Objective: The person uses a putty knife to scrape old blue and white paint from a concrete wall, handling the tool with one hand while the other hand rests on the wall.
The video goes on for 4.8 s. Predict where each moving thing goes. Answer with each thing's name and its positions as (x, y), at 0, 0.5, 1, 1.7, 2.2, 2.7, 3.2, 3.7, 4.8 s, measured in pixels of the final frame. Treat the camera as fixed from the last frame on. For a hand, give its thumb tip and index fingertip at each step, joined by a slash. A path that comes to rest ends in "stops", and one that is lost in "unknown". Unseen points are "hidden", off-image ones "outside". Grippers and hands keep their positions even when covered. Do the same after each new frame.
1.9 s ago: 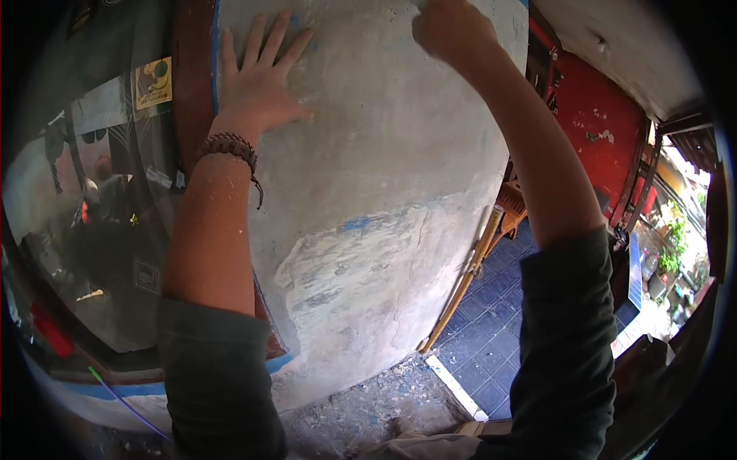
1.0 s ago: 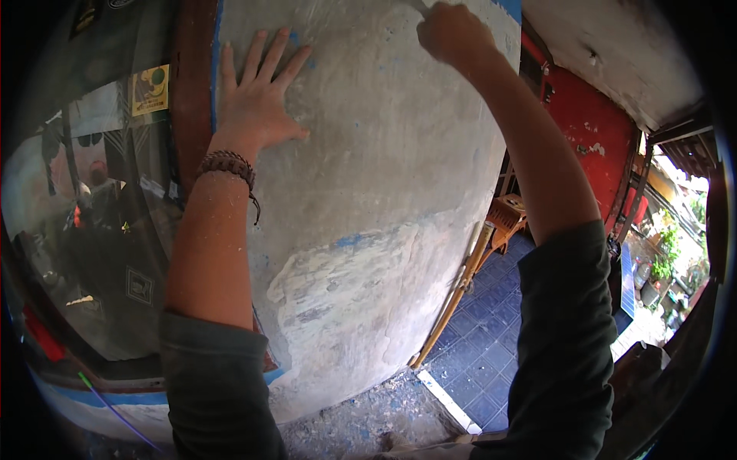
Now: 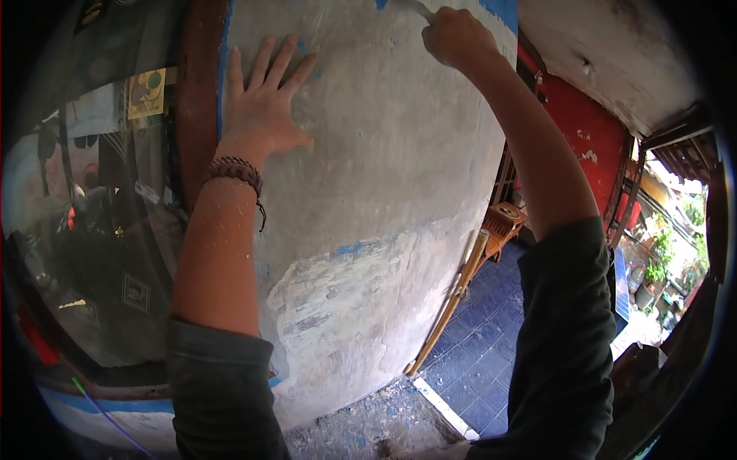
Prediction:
metal putty knife: (426, 14) (423, 6) (427, 0) (422, 1) outside outside hidden hidden outside
right hand: (437, 31)/(440, 28) (432, 16)/(435, 9) (437, 15)/(444, 13) (432, 9)/(441, 9) outside (430, 1)/outside outside outside outside

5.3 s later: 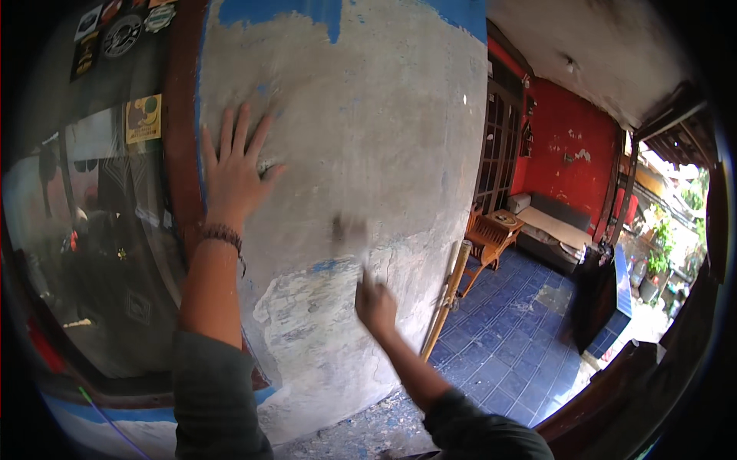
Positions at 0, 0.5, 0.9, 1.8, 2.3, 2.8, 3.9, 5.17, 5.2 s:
metal putty knife: (364, 262) (356, 375) (347, 376) (380, 354) (408, 252) (368, 75) (370, 81) (372, 67) (369, 74)
left hand: (274, 163)/(266, 112) (291, 314)/(295, 285) (268, 176)/(278, 140) (327, 78)/(326, 43) (263, 78)/(262, 37) (249, 102)/(245, 64) (252, 107)/(239, 67) (257, 112)/(235, 70) (256, 113)/(234, 72)
right hand: (359, 282)/(364, 261) (358, 386)/(363, 374) (356, 390)/(355, 375) (393, 368)/(389, 356) (419, 278)/(419, 260) (369, 94)/(371, 86) (373, 90)/(382, 92) (381, 70)/(389, 68) (380, 78)/(386, 75)

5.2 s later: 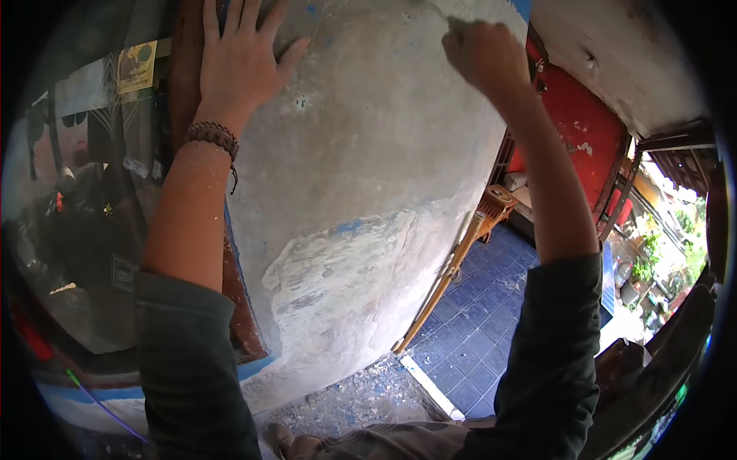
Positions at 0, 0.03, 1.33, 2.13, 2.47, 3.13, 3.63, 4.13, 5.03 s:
metal putty knife: (443, 18) (439, 25) (435, 14) outside outside outside outside outside outside
right hand: (456, 24)/(460, 25) (453, 33)/(455, 31) (450, 30)/(454, 31) (455, 10)/(458, 8) (455, 3)/(460, 1) outside outside stops

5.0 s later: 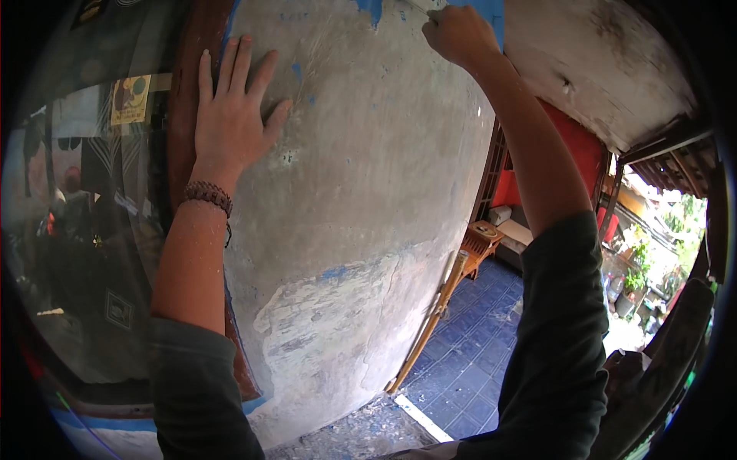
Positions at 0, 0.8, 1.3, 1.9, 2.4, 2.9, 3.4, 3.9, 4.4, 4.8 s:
metal putty knife: (428, 13) (437, 22) (427, 26) (427, 20) (426, 34) (405, 124) (352, 380) (371, 400) (363, 364) (382, 335)
right hand: (435, 21)/(442, 23) (441, 34)/(447, 33) (432, 36)/(442, 39) (433, 28)/(441, 27) (433, 51)/(440, 50) (397, 157)/(407, 133) (356, 394)/(362, 383) (377, 413)/(380, 402) (377, 376)/(370, 372) (395, 352)/(388, 344)

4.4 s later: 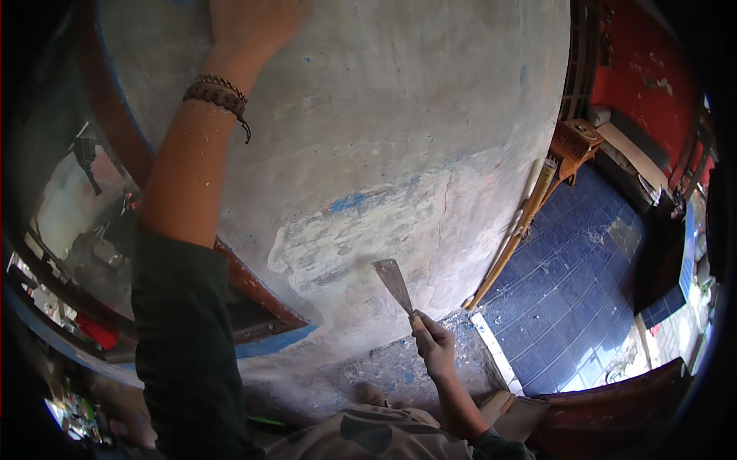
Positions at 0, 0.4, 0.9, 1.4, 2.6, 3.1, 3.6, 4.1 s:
metal putty knife: (405, 302) (431, 269) (466, 244) (475, 227) (526, 147) (538, 75) (542, 68) (546, 67)
left hand: outside outside outside (459, 21)/outside (487, 61)/(491, 38) (542, 84)/(552, 68) (545, 76)/(550, 66) (546, 71)/(553, 61)
right hand: (417, 320)/(414, 310) (442, 293)/(439, 279) (485, 263)/(475, 250) (496, 246)/(484, 234) (544, 167)/(526, 147) (558, 95)/(543, 78) (565, 87)/(550, 71) (568, 80)/(550, 67)

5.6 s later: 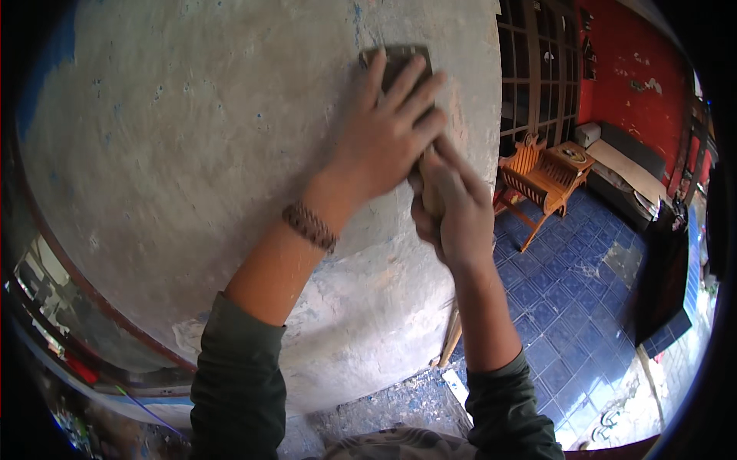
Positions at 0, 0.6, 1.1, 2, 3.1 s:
metal putty knife: (415, 124) (405, 138) (405, 137) (424, 144) (417, 126)
left hand: (424, 138)/(426, 125) (426, 151)/(416, 138) (426, 150)/(417, 134) (439, 153)/(437, 139) (431, 135)/(429, 118)
right hand: (437, 156)/(424, 130) (424, 170)/(417, 140) (423, 167)/(414, 139) (442, 171)/(434, 144) (435, 150)/(426, 125)

